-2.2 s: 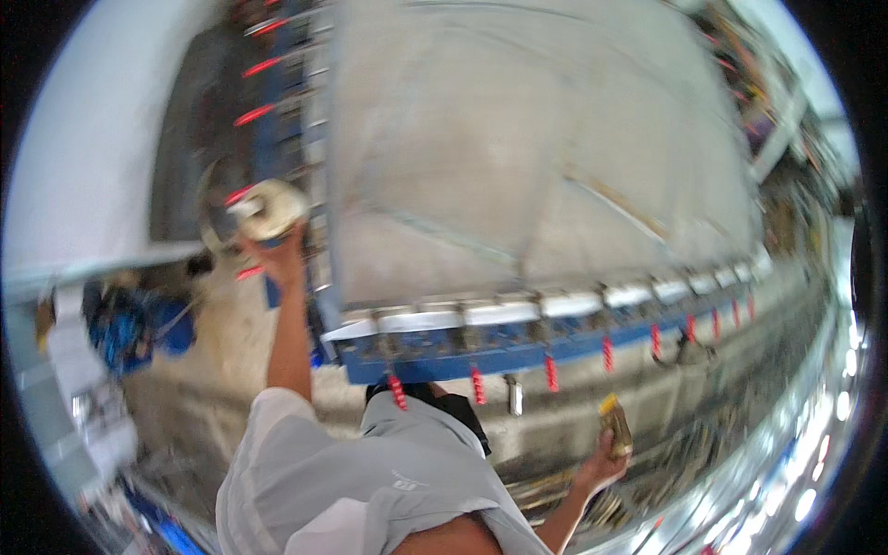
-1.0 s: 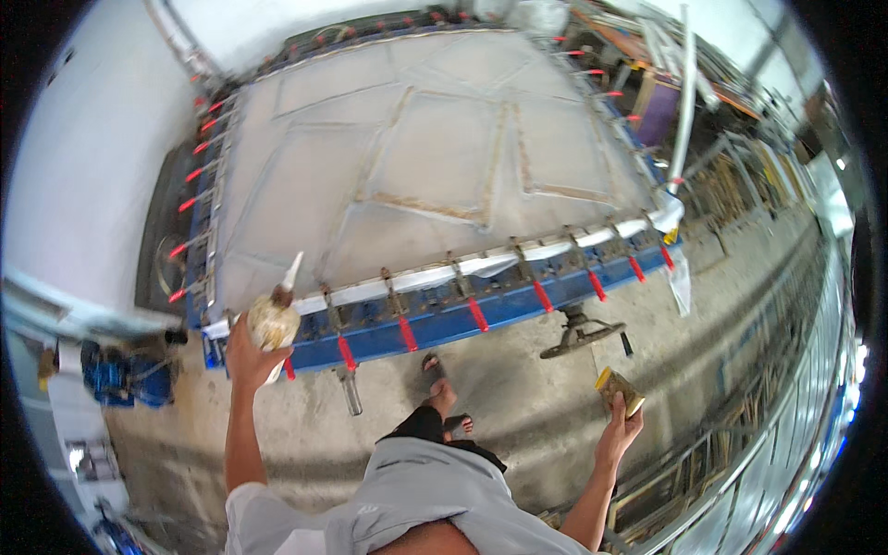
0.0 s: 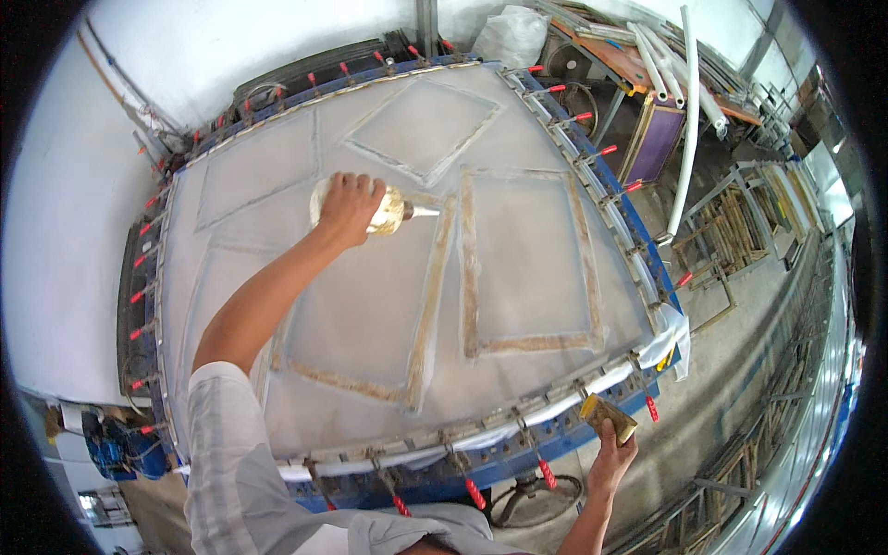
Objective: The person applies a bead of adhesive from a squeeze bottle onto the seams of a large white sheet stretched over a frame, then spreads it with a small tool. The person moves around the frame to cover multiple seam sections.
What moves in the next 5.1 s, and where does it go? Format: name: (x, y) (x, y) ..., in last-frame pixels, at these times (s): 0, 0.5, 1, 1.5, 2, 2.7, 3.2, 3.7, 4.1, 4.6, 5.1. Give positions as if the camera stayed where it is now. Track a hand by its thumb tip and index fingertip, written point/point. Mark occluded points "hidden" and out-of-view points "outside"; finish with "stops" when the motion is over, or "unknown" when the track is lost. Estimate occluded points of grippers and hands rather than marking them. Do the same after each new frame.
white glue squeeze bottle: (364, 208) (419, 149) (418, 178) (402, 288) (399, 303) (286, 414) (289, 464) (288, 462) (291, 466) (292, 456) (294, 437)
small yellow-edged spreader: (608, 418) (596, 385) (590, 357) (516, 298) (498, 302) (506, 255) (476, 165) (475, 160) (482, 211) (479, 207) (478, 283)
left hand: (355, 225)/(372, 187) (425, 151)/(435, 135) (411, 177)/(434, 159) (390, 307)/(404, 267) (392, 329)/(393, 278) (307, 423)/(267, 410) (307, 463)/(277, 460) (308, 451)/(283, 447) (313, 462)/(290, 458) (313, 471)/(291, 465) (313, 450)/(287, 445)
right hand: (608, 422)/(611, 414) (596, 387)/(599, 383) (589, 362)/(592, 355) (515, 299)/(517, 296) (501, 300)/(498, 298) (501, 260)/(509, 254) (476, 172)/(476, 163) (475, 167)/(475, 159) (481, 218)/(479, 210) (479, 213)/(480, 206) (480, 289)/(478, 281)

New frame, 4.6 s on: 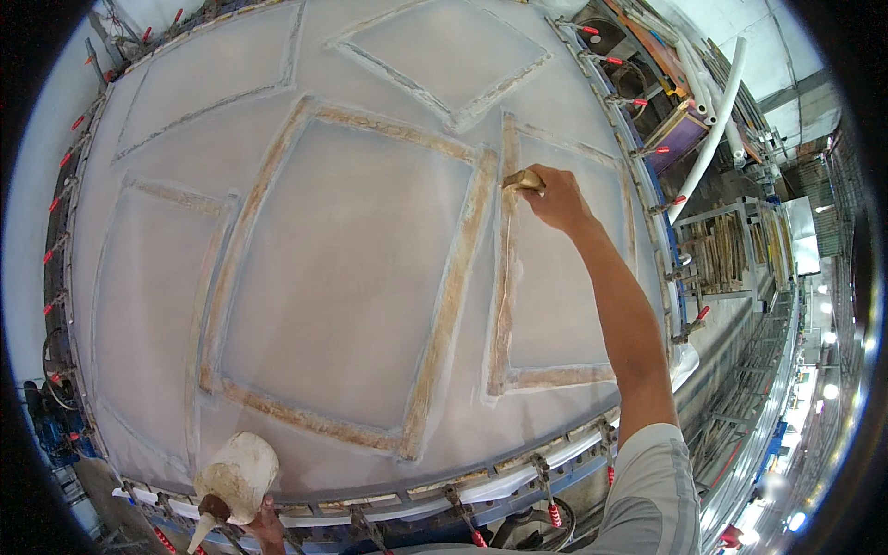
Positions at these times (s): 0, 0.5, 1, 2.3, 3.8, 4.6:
white glue squeeze bottle: (237, 477) (239, 465) (239, 457) (237, 470) (241, 448) hidden
small yellow-edged spreader: (523, 180) (514, 294) (491, 421) (535, 223) (559, 347) (504, 139)
left hand: (264, 497)/(236, 486) (266, 485)/(230, 473) (266, 478)/(227, 466) (266, 490)/(247, 479) (269, 472)/(228, 457) unknown
right hand: (522, 189)/(525, 179) (515, 303)/(514, 290) (512, 441)/(491, 418) (537, 231)/(538, 219) (562, 346)/(559, 337) (496, 149)/(511, 147)

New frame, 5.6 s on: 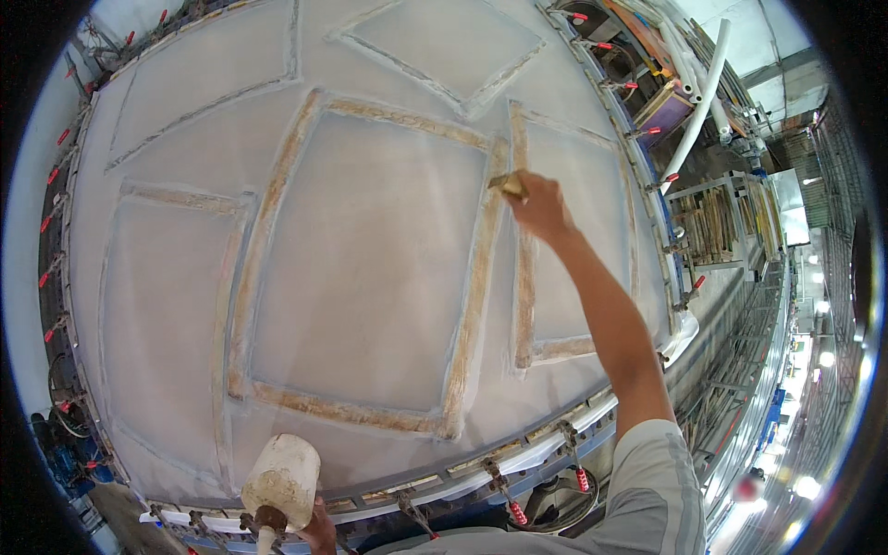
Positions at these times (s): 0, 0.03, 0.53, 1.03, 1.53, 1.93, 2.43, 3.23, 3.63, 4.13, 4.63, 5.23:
white glue squeeze bottle: (282, 483) (282, 481) (283, 481) (284, 485) (286, 469) (285, 464) (281, 463) (282, 453) (214, 482) (189, 460) (202, 456) (360, 496)
small yellow-edged spreader: (508, 185) (507, 195) (527, 161) (503, 158) (490, 248) (465, 343) (496, 267) (468, 413) (464, 428) (519, 397) (508, 383) (441, 379)
left hand: (308, 502)/(284, 494) (312, 500)/(286, 492) (312, 493)/(291, 485) (316, 502)/(297, 494) (318, 488)/(286, 479) (314, 482)/(284, 474) (311, 479)/(283, 470) (325, 467)/(276, 445) (257, 502)/(190, 488) (201, 471)/(172, 431) (214, 466)/(190, 426) (370, 513)/(338, 484)
right hand: (509, 193)/(512, 184) (506, 206)/(511, 196) (520, 172)/(527, 162) (502, 166)/(502, 155) (497, 253)/(492, 242) (479, 351)/(469, 335) (498, 277)/(496, 263) (472, 429)/(465, 412) (466, 435)/(462, 422) (513, 406)/(516, 390) (504, 394)/(503, 376) (442, 388)/(438, 374)

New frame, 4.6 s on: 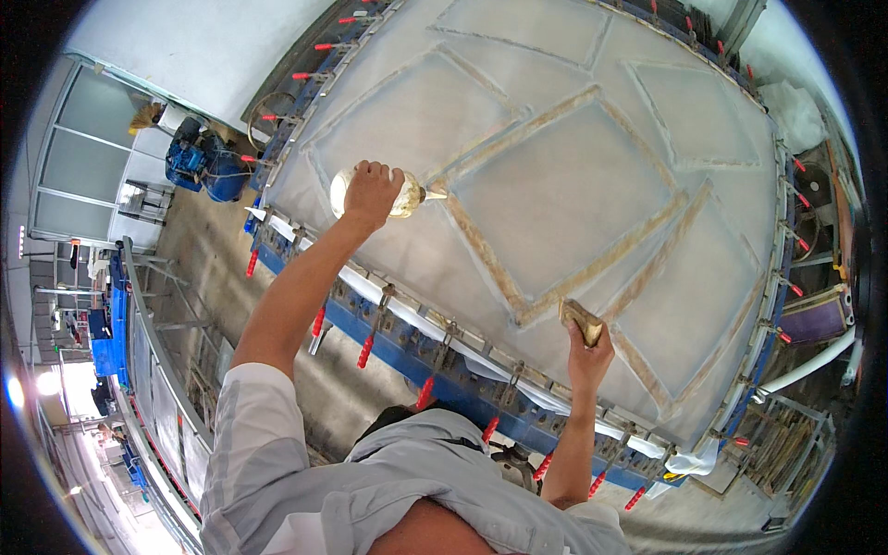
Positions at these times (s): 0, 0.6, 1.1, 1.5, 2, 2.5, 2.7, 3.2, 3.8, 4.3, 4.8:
white glue squeeze bottle: (377, 193) (435, 299) (412, 306) (328, 368) (314, 410) (311, 415) (315, 414) (325, 427) (310, 438) (318, 423) (322, 433)
small yellow-edged spreader: (581, 322) (547, 290) (533, 320) (493, 236) (474, 210) (471, 206) (482, 230) (530, 316) (453, 182) (513, 256) (530, 287)
left hand: (375, 204)/(393, 173) (422, 319)/(437, 276) (417, 339)/(393, 288) (353, 392)/(321, 355) (332, 422)/(307, 404) (330, 426)/(304, 410) (334, 426)/(306, 410) (344, 439)/(316, 421) (330, 447)/(300, 435) (335, 436)/(308, 420) (339, 443)/(312, 426)
right hand: (574, 324)/(583, 317) (544, 294)/(548, 288) (533, 327)/(532, 315) (493, 244)/(489, 231) (483, 210)/(465, 202) (484, 209)/(466, 201) (494, 232)/(475, 224) (550, 327)/(527, 314) (463, 187)/(452, 177) (527, 262)/(506, 250) (547, 293)/(524, 282)

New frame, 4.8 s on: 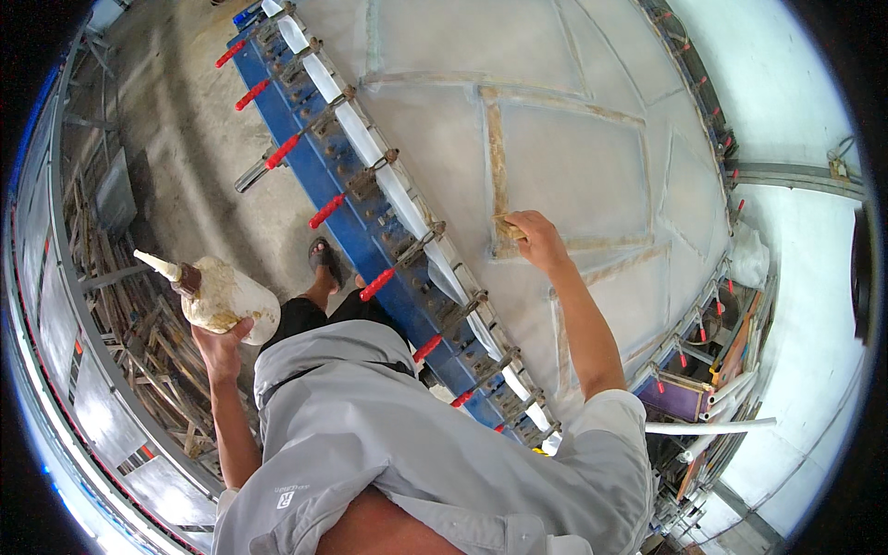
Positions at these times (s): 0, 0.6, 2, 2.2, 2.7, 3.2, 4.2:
white glue squeeze bottle: (228, 300) (225, 300) (319, 176) (373, 121) (387, 94) (350, 98) (350, 101)
small yellow-edged spreader: (511, 229) (510, 226) (557, 278) (591, 309) (651, 201) (643, 134) (616, 120)
left hand: (248, 321)/(213, 287) (246, 325)/(207, 287) (324, 224)/(316, 152) (382, 170)/(379, 100) (390, 117)/(392, 78) (352, 134)/(352, 81) (357, 131)/(355, 80)
right hand: (522, 243)/(510, 222) (515, 238)/(509, 214) (561, 289)/(562, 279) (592, 320)/(591, 313) (652, 207)/(650, 203) (636, 134)/(642, 133) (613, 122)/(619, 120)

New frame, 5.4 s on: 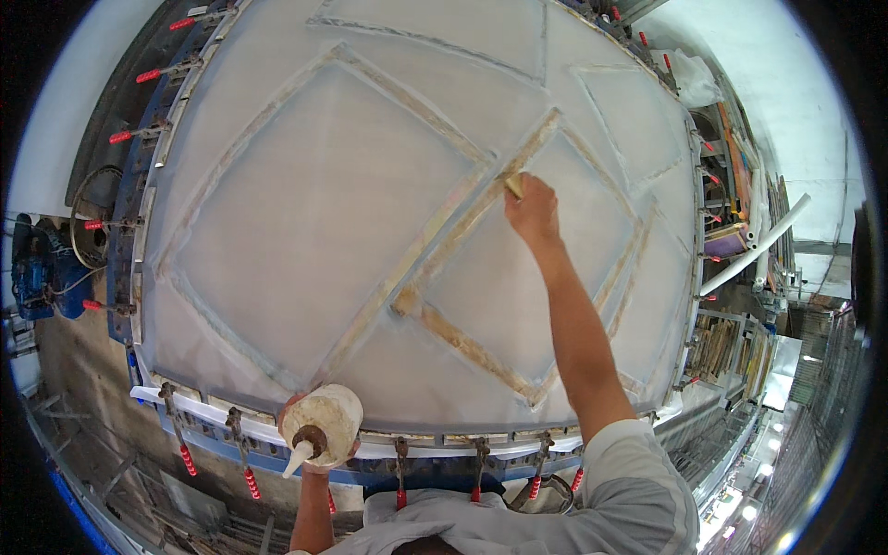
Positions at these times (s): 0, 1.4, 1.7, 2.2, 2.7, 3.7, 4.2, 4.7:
white glue squeeze bottle: (322, 425) (328, 419) (330, 415) (331, 417) (328, 425) (331, 422) (334, 420) (316, 383)
small yellow-edged spreader: (512, 185) (442, 276) (409, 311) (510, 190) (509, 167) (461, 216) (455, 214) (457, 372)
left hand: (354, 442)/(296, 398) (365, 440)/(301, 399) (363, 437)/(303, 393) (364, 438)/(304, 396) (361, 450)/(296, 406) (365, 448)/(302, 402) (364, 444)/(307, 397) (336, 405)/(296, 358)
right hand: (509, 189)/(517, 187) (445, 286)/(442, 264) (416, 330)/(410, 305) (515, 197)/(512, 192) (510, 175)/(509, 158) (464, 227)/(461, 207) (452, 227)/(456, 211) (450, 388)/(457, 370)

